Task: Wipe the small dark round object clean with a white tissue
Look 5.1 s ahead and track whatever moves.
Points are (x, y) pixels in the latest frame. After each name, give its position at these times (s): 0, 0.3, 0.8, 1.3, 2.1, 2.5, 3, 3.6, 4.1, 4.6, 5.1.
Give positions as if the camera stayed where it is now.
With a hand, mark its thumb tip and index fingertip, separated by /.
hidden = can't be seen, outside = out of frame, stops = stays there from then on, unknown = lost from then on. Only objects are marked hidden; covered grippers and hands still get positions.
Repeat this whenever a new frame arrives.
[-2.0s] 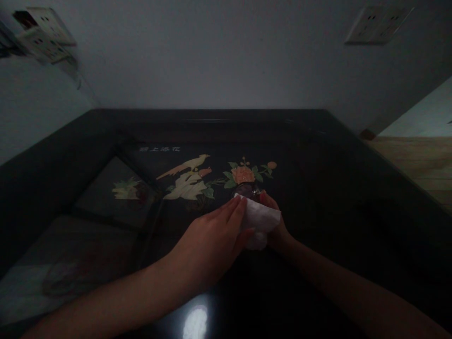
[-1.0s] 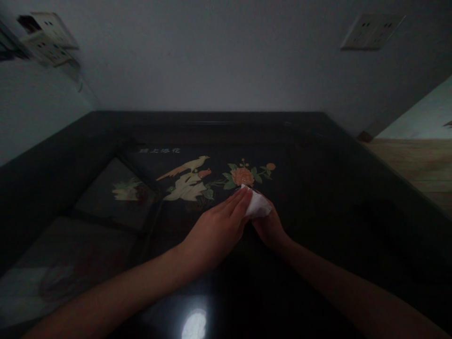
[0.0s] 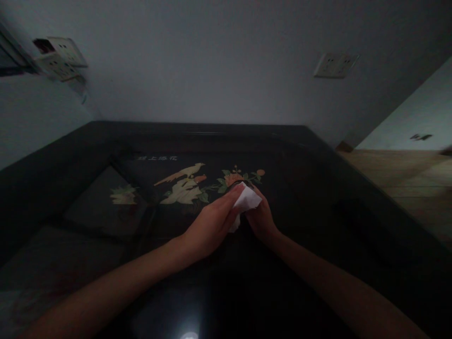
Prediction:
small dark round object: hidden (250, 177) (266, 176) (266, 180) stops
white tissue: (245, 202) (225, 194) (230, 207) (230, 208) (232, 211) (234, 214) (229, 207) (263, 221) (274, 216) stops
left hand: (240, 210)/(248, 191) (222, 184)/(232, 186) (222, 194)/(232, 196) (222, 200)/(230, 197) (224, 201)/(231, 198) (226, 202)/(228, 191) (220, 197)/(215, 181) (245, 222)/(252, 208) (266, 227)/(268, 205) (267, 233)/(272, 206) (268, 232)/(272, 205)
right hand: (249, 190)/(242, 187) (257, 176)/(253, 165) (259, 183)/(265, 164) (257, 186)/(262, 168) (255, 185)/(259, 167) (253, 185)/(260, 167) (245, 213)/(245, 202) (278, 219)/(267, 205) (282, 213)/(274, 202) (287, 228)/(279, 204) (289, 229)/(279, 205)

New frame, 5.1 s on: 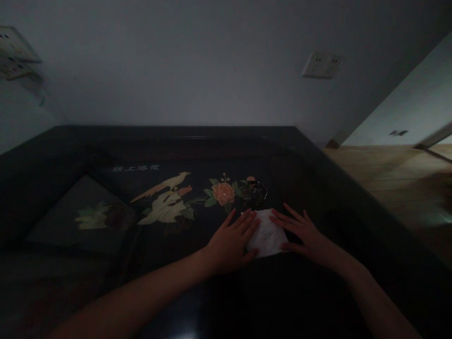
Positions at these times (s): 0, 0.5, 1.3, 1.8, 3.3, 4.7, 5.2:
left hand: (258, 253)/(262, 221) (247, 253)/(254, 253) (218, 302)/(215, 327) (219, 305)/(221, 325) (220, 303)/(219, 322) (220, 301)/(217, 324) (221, 298)/(219, 321)
right hand: (280, 245)/(270, 218) (271, 237)/(264, 235) (212, 292)/(223, 314) (210, 293)/(223, 315) (209, 290)/(220, 311) stops

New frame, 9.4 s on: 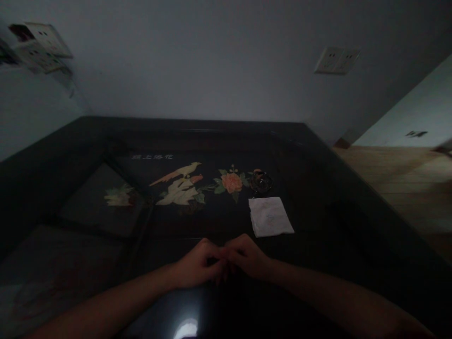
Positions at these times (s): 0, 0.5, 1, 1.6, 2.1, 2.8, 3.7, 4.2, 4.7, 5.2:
left hand: (229, 262)/(229, 279) (230, 262)/(229, 279) (230, 260)/(228, 277) (231, 263)/(228, 280) (230, 263)/(229, 280) (230, 263)/(228, 280) (224, 247)/(217, 268) (237, 216)/(237, 220) (269, 192)/(259, 168) (265, 190)/(256, 169)
right hand: (222, 250)/(230, 271) (222, 250)/(230, 271) (222, 251)/(230, 271) (221, 251)/(232, 271) (222, 250)/(231, 271) (222, 250)/(232, 271) (227, 249)/(234, 270) (223, 239)/(231, 262) (216, 251)/(225, 267) (215, 253)/(225, 269)

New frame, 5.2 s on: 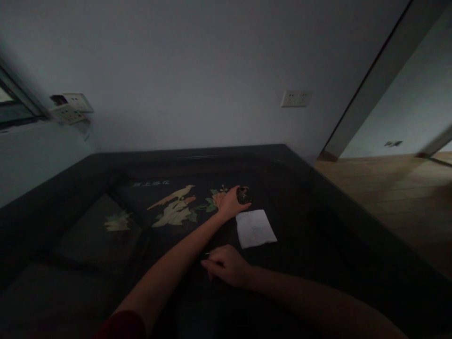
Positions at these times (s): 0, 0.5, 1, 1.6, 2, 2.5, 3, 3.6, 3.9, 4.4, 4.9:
small dark round object: (244, 196) (187, 200) (173, 201) stops
white tissue: (255, 229) (255, 229) (255, 229) (257, 229) (247, 224) (178, 239) (168, 240) (163, 237) stops
left hand: (250, 204)/(241, 187) (195, 205)/(187, 189) (182, 206)/(173, 190) (182, 206)/(171, 190) (182, 205)/(170, 187) (164, 191)/(164, 183) (166, 192)/(172, 187) (168, 193)/(174, 190) (191, 213)/(195, 217) (215, 252)/(203, 265) (217, 251)/(211, 269)
right hand: (202, 263)/(212, 281) (202, 264)/(208, 281) (254, 212)/(251, 204) (261, 218)/(260, 212) (248, 210)/(249, 207) (188, 230)/(179, 223) (163, 255)/(156, 242) (152, 261)/(149, 239) (192, 233)/(193, 234) (217, 237)/(225, 256) (216, 239)/(224, 260)

